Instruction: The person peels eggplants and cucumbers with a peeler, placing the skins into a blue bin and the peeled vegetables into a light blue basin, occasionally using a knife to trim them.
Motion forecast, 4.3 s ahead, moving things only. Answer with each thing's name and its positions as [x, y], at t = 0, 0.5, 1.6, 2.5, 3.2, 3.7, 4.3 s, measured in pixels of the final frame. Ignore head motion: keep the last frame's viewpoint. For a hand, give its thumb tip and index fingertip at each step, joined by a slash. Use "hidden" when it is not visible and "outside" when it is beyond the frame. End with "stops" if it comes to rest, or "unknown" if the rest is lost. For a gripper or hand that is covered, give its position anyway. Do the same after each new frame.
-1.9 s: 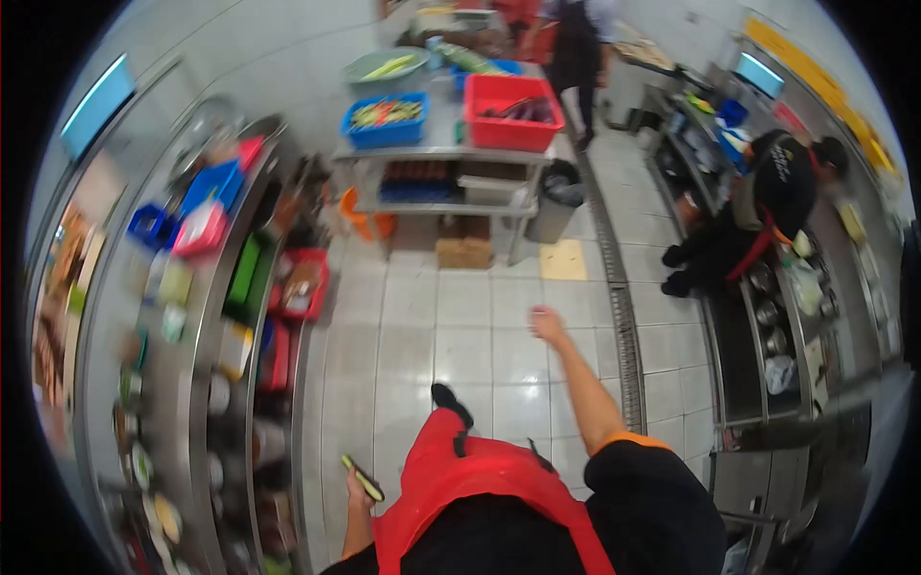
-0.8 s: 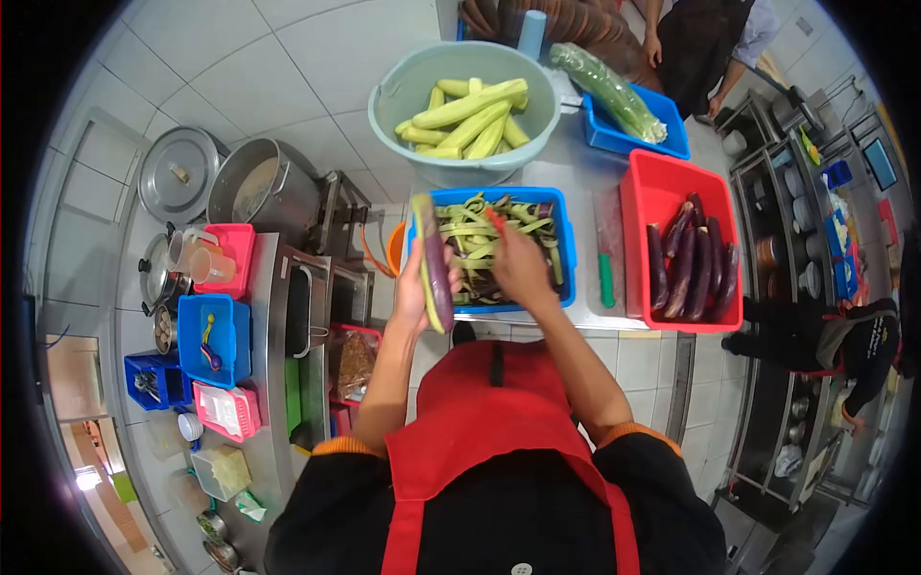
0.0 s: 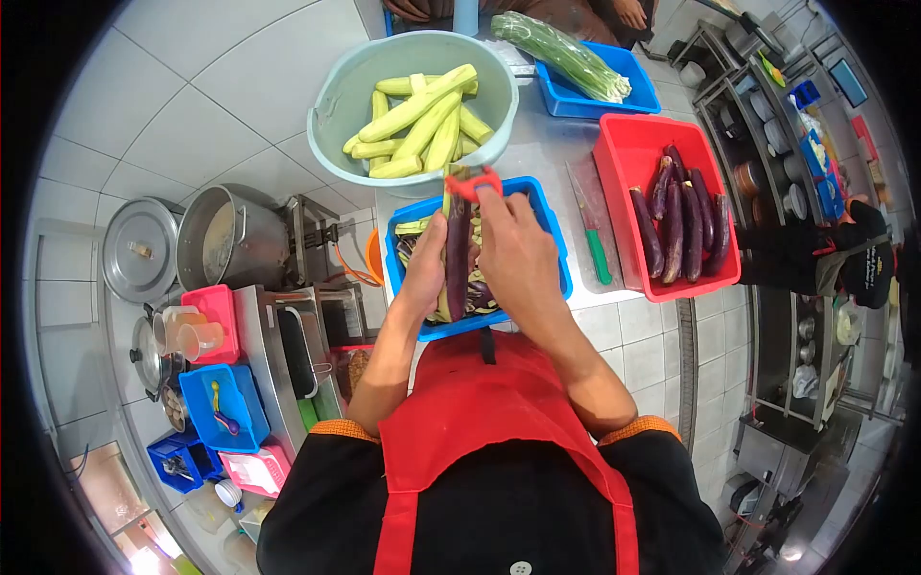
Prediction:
red peeler: [475, 187] [508, 281] [488, 208] [489, 172] [492, 256] [453, 231] [490, 209]
slender eggplant: [456, 247] [442, 217] [451, 237] [461, 250] [422, 210] [429, 222] [454, 245]
left hand: [433, 207]/[469, 216] [412, 185]/[450, 182] [424, 199]/[446, 186] [447, 193]/[471, 204] [388, 164]/[433, 163] [398, 180]/[439, 180] [439, 184]/[466, 196]
right hand: [485, 219]/[480, 194] [526, 297]/[519, 278] [504, 235]/[496, 214] [505, 199]/[501, 177] [507, 284]/[499, 264] [475, 253]/[469, 231] [510, 229]/[507, 209]

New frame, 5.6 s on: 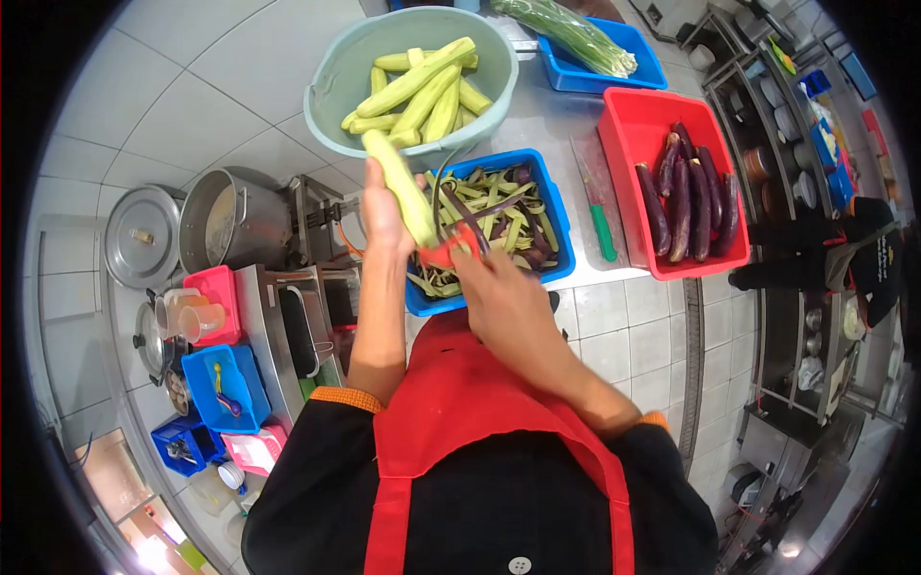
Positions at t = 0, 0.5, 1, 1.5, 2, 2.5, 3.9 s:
red peeler: [449, 250] [489, 174] [471, 214] [491, 144] [498, 285] [472, 243] [463, 230]
slender eggplant: [401, 188] [453, 208] [443, 208] [458, 221] [428, 199] [430, 197] [380, 191]
left hand: [369, 155]/[400, 143] [425, 148]/[467, 161] [414, 146]/[453, 145] [442, 153]/[478, 146] [391, 152]/[428, 142] [401, 146]/[434, 142] [310, 162]/[353, 153]
right hand: [472, 275]/[465, 255] [508, 197]/[504, 178] [492, 235]/[489, 216] [503, 177]/[501, 155] [518, 310]/[513, 289] [492, 252]/[486, 233] [488, 252]/[487, 239]

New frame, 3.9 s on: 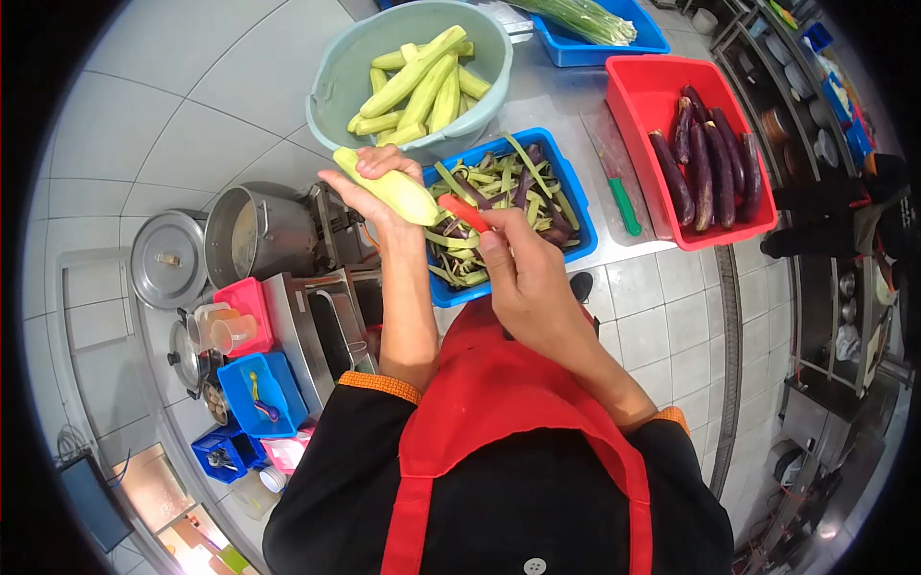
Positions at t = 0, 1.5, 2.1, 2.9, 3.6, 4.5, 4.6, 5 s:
red peeler: [465, 214] [711, 297] [540, 109] [470, 163] [449, 221] [461, 292] [471, 227] [481, 110]
slender eggplant: [389, 187] hidden [352, 104] stops
long eggplant: hidden [647, 152] [491, 206] [417, 170] [394, 178] [387, 180] [403, 178] [459, 192]
left hand: [315, 168]/[354, 153] [667, 132]/[672, 141] [486, 162]/[514, 175] [391, 125]/[433, 123] [359, 143]/[399, 129] [351, 152]/[387, 140] [365, 140]/[403, 133] [425, 142]/[469, 149]
right hand: [493, 233]/[491, 221] [704, 321]/[708, 299] [548, 142]/[552, 120] [495, 184]/[488, 164] [469, 237]/[468, 229] [484, 288]/[482, 277] [497, 248]/[496, 235] [500, 127]/[500, 113]

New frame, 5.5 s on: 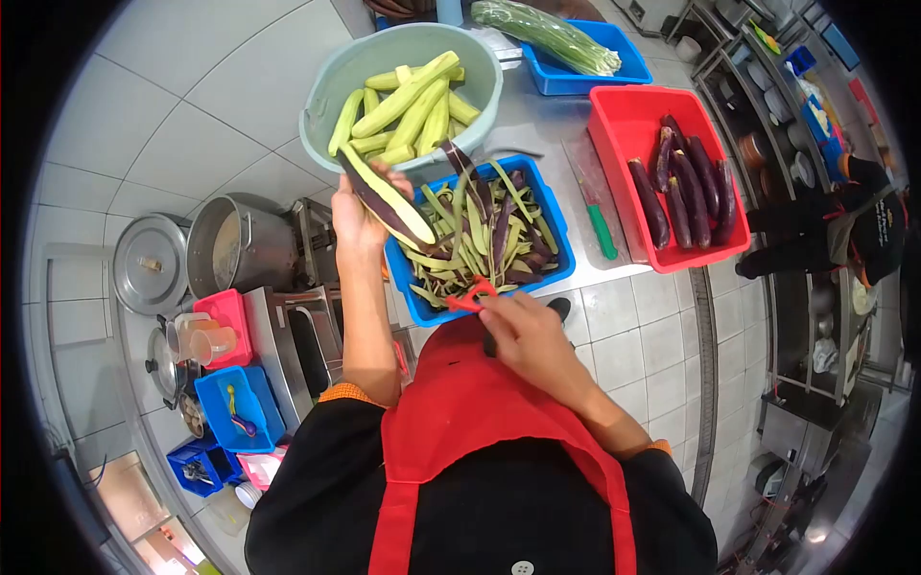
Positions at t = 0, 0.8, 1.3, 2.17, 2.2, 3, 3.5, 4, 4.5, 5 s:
red peeler: [472, 298] [459, 282] [454, 133] [476, 146] [478, 136] [473, 193] [470, 308] [490, 125] [473, 308] [436, 226]
long eggplant: [386, 197] [399, 202] [442, 223] [443, 204] [444, 207] [417, 197] [389, 191] [460, 230] [388, 197] [407, 210]
left hand: [348, 167]/[380, 158] [359, 166]/[396, 159] [406, 177]/[447, 168] [413, 149]/[456, 154] [414, 149]/[458, 155] [378, 144]/[421, 145] [332, 151]/[377, 148] [436, 150]/[478, 161] [335, 151]/[374, 145] [368, 161]/[407, 155]
right hand: [490, 299]/[487, 284] [476, 303]/[474, 286] [472, 158]/[472, 143] [497, 168]/[497, 154] [493, 160]/[494, 145] [494, 214]/[493, 197] [488, 317]/[484, 300] [504, 151]/[505, 138] [494, 312]/[493, 301] [459, 239]/[462, 235]

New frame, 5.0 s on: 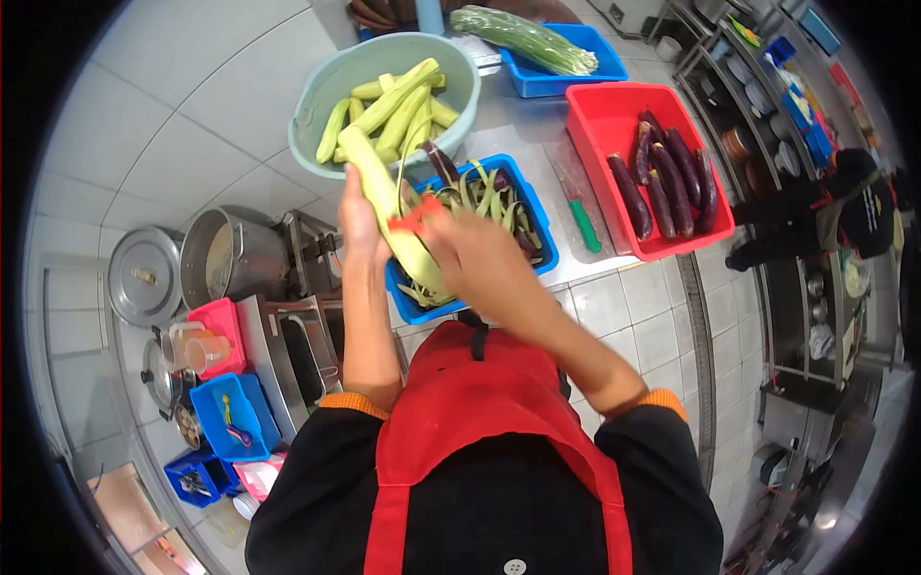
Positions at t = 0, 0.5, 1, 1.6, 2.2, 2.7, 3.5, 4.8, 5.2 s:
red peeler: [417, 217] [431, 132] [488, 289] [527, 151] [474, 235] [483, 228] [484, 219] [500, 229] [634, 263]
long eggplant: [391, 208] [423, 233] [349, 187] [430, 255] [425, 271] [412, 267] [384, 252] [336, 127] [341, 143]
left hand: [353, 163]/[390, 156] [392, 159]/[424, 153] [325, 148]/[355, 139] [389, 207]/[463, 192] [433, 273]/[423, 234] [427, 263]/[416, 232] [424, 241]/[412, 212] [391, 100]/[377, 72] [623, 165]/[612, 147]
right hand: [439, 228]/[442, 225] [450, 152]/[452, 144] [508, 288]/[506, 278] [490, 200]/[511, 144] [470, 195]/[481, 211] [451, 204]/[482, 208] [467, 185]/[492, 204] [488, 210]/[515, 227] [614, 274]/[622, 254]

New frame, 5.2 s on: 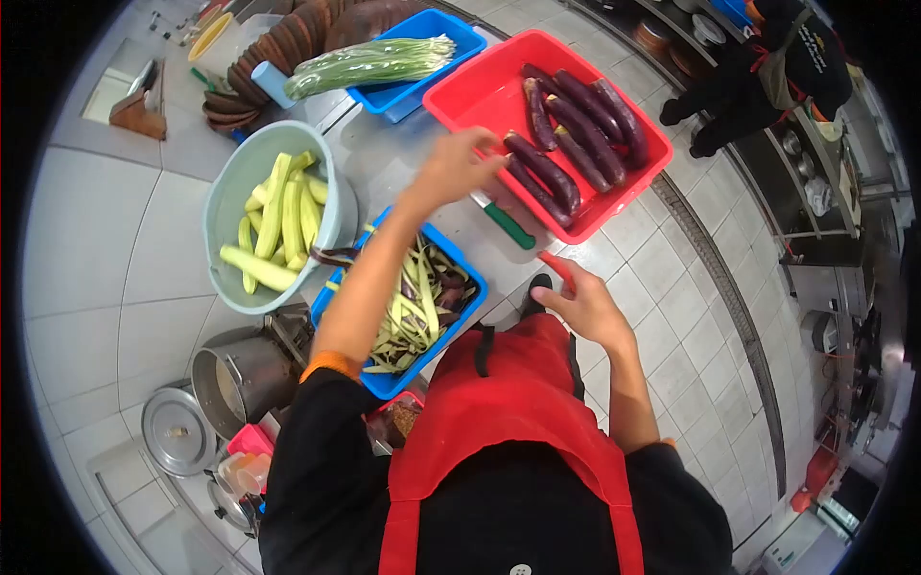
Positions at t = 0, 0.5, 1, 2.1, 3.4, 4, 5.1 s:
red peeler: [555, 266] [628, 280] [562, 270] [319, 278] hidden [397, 286] [371, 335]
thick curved purple eggplant: [544, 172] [535, 147] [441, 193] [359, 319] hidden [328, 334] [348, 337]
left hand: [503, 161]/[487, 142] [578, 181]/[552, 142] [407, 202]/[441, 186] [328, 311]/[350, 290] [357, 272]/[371, 249] [289, 310]/[323, 297] [361, 325]/[350, 312]
right hand: [535, 293]/[541, 258] [622, 298]/[637, 262] [558, 285]/[561, 224] [347, 311]/[329, 282] [399, 308]/[407, 295] [412, 308]/[410, 291] [392, 345]/[385, 333]

